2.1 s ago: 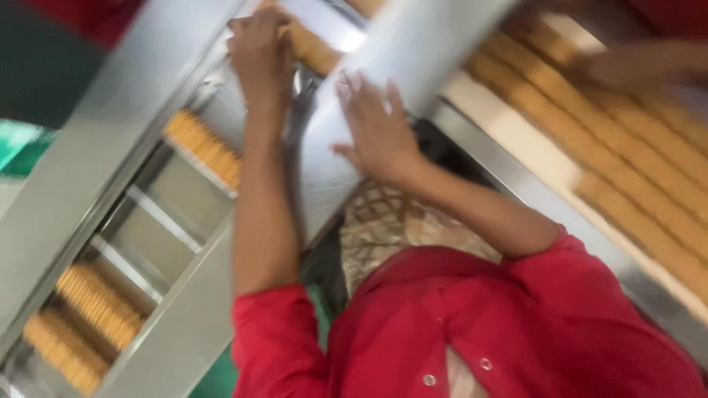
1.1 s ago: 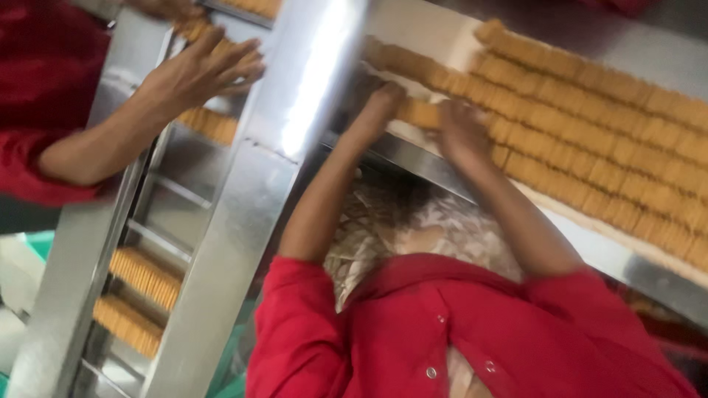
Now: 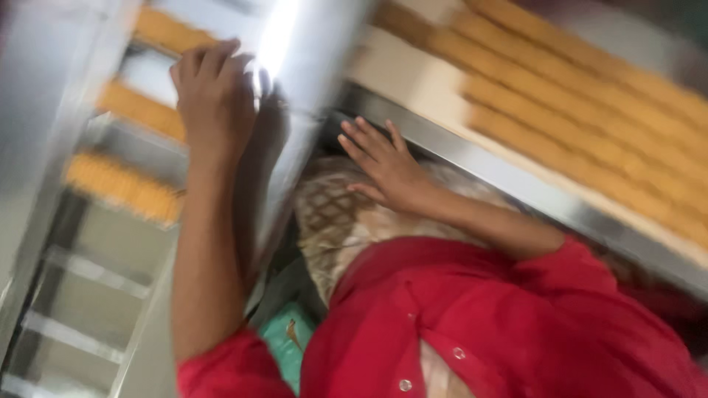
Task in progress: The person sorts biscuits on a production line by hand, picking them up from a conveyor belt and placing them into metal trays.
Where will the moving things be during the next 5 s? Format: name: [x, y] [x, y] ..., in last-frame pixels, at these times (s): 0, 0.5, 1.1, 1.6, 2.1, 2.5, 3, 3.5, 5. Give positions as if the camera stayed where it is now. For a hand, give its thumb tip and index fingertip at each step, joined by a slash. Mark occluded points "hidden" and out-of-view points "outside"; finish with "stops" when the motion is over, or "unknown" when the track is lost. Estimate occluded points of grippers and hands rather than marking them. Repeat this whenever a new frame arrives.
stack of biscuits: hidden [480, 118] [359, 72] [161, 26] hidden hidden hidden hidden hidden
stack of biscuits: hidden hidden hidden hidden [436, 101] [429, 105] [259, 162] [157, 160] hidden
left hand: [243, 78]/[248, 59] [435, 131]/[440, 118] [325, 66]/[317, 43] [147, 56]/[121, 29] [403, 124]/[401, 107] [397, 105]/[404, 80] [230, 144]/[218, 135] [98, 150]/[92, 144] [271, 259]/[225, 240]
right hand: [352, 187]/[348, 131] [511, 148]/[519, 129] [386, 105]/[375, 59] [213, 94]/[203, 36] [463, 140]/[479, 102] [447, 134]/[454, 93] [319, 184]/[277, 152] [227, 255]/[206, 196] [287, 242]/[250, 206]

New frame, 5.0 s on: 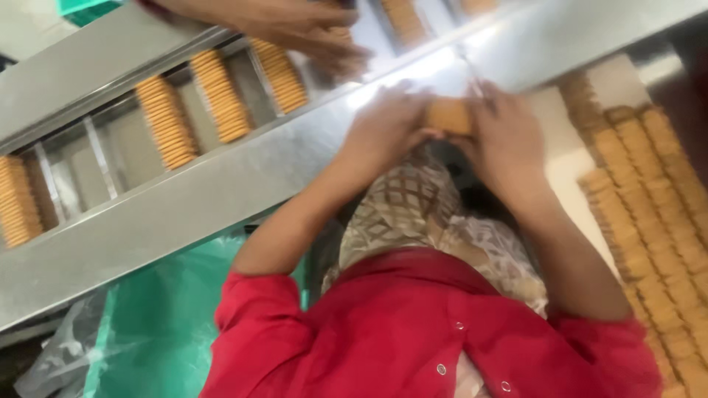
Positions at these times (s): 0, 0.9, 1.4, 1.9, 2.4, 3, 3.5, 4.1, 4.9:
stack of biscuits: [448, 115] [287, 89] [287, 89] [287, 89] hidden hidden hidden hidden hidden
stack of biscuits: hidden hidden hidden [583, 218] [569, 206] [307, 72] [390, 96] [390, 96] hidden
stack of biscuits: hidden hidden hidden hidden hidden hidden hidden [541, 306] [352, 70]
left hand: [439, 136]/[429, 93] [231, 68]/[218, 54] [394, 269]/[389, 264] [535, 193]/[553, 186] [548, 218]/[550, 189] [285, 49]/[289, 33] [434, 203]/[445, 197] [499, 273]/[519, 260] [354, 77]/[368, 35]
right hand: [454, 140]/[474, 86] [342, 198]/[326, 172] [545, 284]/[576, 262] [598, 258]/[604, 249] [557, 228]/[594, 199] [310, 119]/[326, 72] [479, 312]/[512, 282] [537, 335]/[555, 318] [369, 110]/[385, 66]

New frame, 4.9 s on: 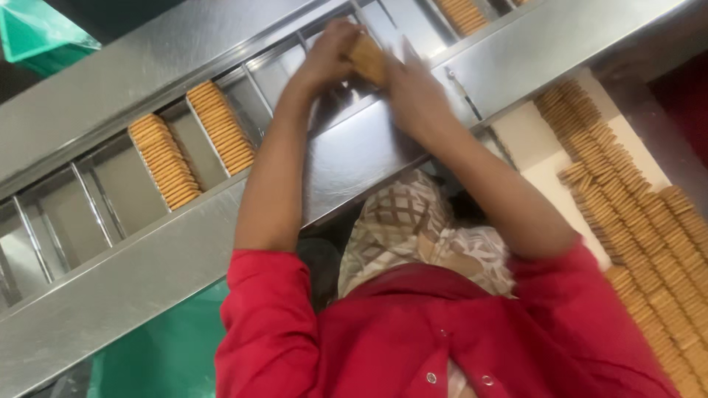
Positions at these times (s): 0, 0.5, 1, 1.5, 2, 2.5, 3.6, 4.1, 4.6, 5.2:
stack of biscuits: [368, 57] [424, 19] hidden hidden hidden hidden hidden hidden hidden hidden
stack of biscuits: hidden hidden [550, 211] [556, 197] [375, 77] hidden hidden hidden hidden hidden
stack of biscuits: hidden hidden hidden hidden hidden hidden [553, 140] outside hidden hidden
few loose biscuits: hidden hidden hidden [93, 235] [93, 235] [93, 235] [93, 235] [280, 31] outside outside
few loose biscuits: hidden hidden hidden [106, 275] [106, 275] [106, 275] [106, 275] [106, 275] [106, 275] outside
left hand: [358, 72]/[369, 28] [455, 107]/[468, 94] [511, 192]/[525, 181] [540, 179]/[542, 174] [367, 59]/[355, 23] unknown
right hand: [385, 97]/[397, 52] [428, 201]/[449, 154] [565, 245]/[581, 230] [554, 218]/[579, 192] [392, 116]/[410, 78] [424, 236]/[458, 196] [531, 181]/[575, 154] [410, 5]/outside [326, 2]/outside [430, 17]/[426, 4]

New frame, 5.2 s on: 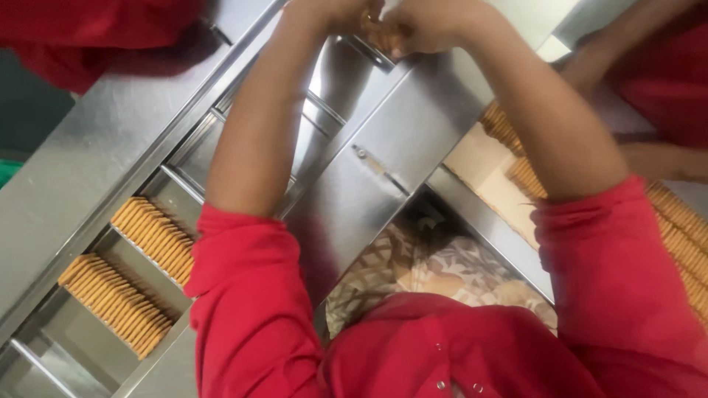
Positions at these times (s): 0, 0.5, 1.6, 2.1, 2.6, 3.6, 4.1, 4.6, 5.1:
few loose biscuits: [365, 19] [466, 56] hidden hidden hidden hidden hidden hidden hidden
few loose biscuits: [387, 38] [518, 139] hidden hidden hidden hidden hidden hidden hidden
stack of biscuits: hidden hidden [452, 173] [383, 129] [331, 81] hidden hidden hidden hidden
stack of biscuits: hidden hidden hidden hidden hidden [548, 236] [303, 33] [304, 49] hidden
left hand: [377, 45]/[368, 29] [468, 60]/[469, 70] [438, 184]/[442, 155] [371, 112]/[366, 100] [323, 76]/[320, 59] [530, 217]/[537, 203] [293, 12]/outside unknown
right hand: [398, 53]/[390, 42] [561, 141]/[562, 127] [464, 202]/[474, 172] [389, 155]/[406, 115] [347, 99]/[353, 92] [536, 252]/[560, 222] [320, 53]/[330, 13] [412, 214]/[438, 168] [508, 197]/[508, 190]

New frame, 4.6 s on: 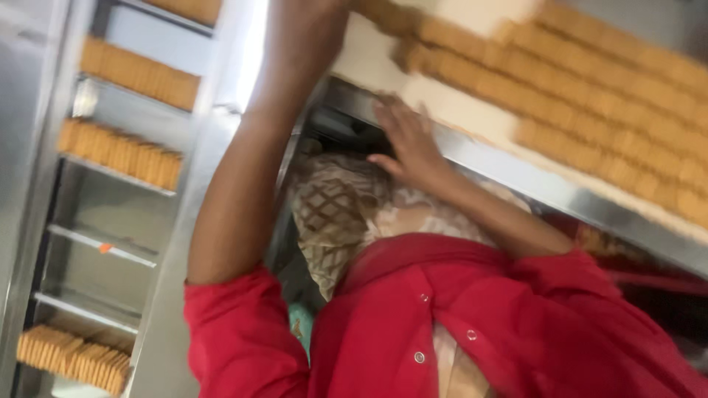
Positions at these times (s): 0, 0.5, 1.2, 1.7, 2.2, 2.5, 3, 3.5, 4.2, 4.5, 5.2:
stack of biscuits: hidden [414, 89] [430, 52] [166, 121] [168, 82] [168, 82] hidden hidden hidden hidden hidden
stack of biscuits: hidden hidden hidden hidden hidden [525, 126] [479, 125] [198, 168] [122, 107] [122, 107] hidden
stack of biscuits: hidden hidden hidden hidden hidden hidden hidden hidden hidden [420, 108] [385, 98]
right hand: [375, 151]/[385, 94] [466, 98]/[464, 90] [429, 91]/[430, 45] [175, 154]/[143, 94] [416, 192]/[415, 144] [548, 167]/[569, 131] [482, 145]/[488, 117] [257, 176]/[230, 134] [375, 191]/[381, 141] [458, 140]/[469, 112] [408, 148]/[398, 105]

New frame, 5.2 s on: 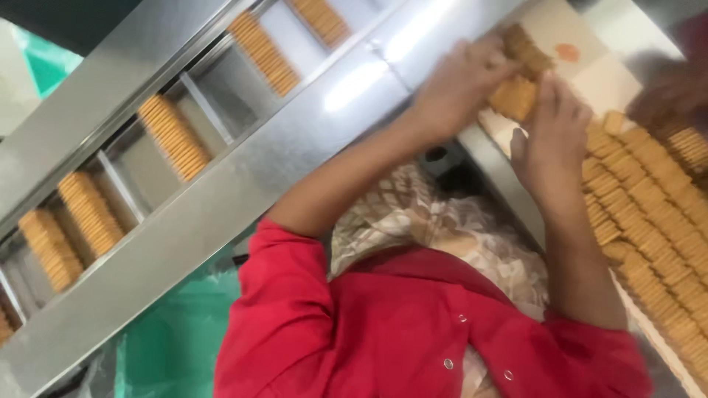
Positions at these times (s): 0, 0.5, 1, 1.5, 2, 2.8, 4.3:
stack of biscuits: [513, 97] [308, 45] outside outside outside hidden hidden
small bunch of biscuits: hidden hidden [369, 139] [494, 200] [516, 262] hidden hidden
stack of biscuits: hidden hidden hidden [505, 222] [505, 222] [496, 228] outside
left hand: [481, 96]/[506, 73] [269, 45]/[293, 16] [369, 131]/[377, 88] [491, 203]/[499, 197] [511, 260]/[505, 246] [477, 221]/[484, 198] [336, 80]/[341, 63]
right hand: [519, 135]/[543, 83] [298, 62]/[313, 43] [364, 162]/[391, 134] [513, 255]/[523, 248] [508, 271]/[528, 257] [520, 268]/[533, 253] [355, 164]/[376, 114]

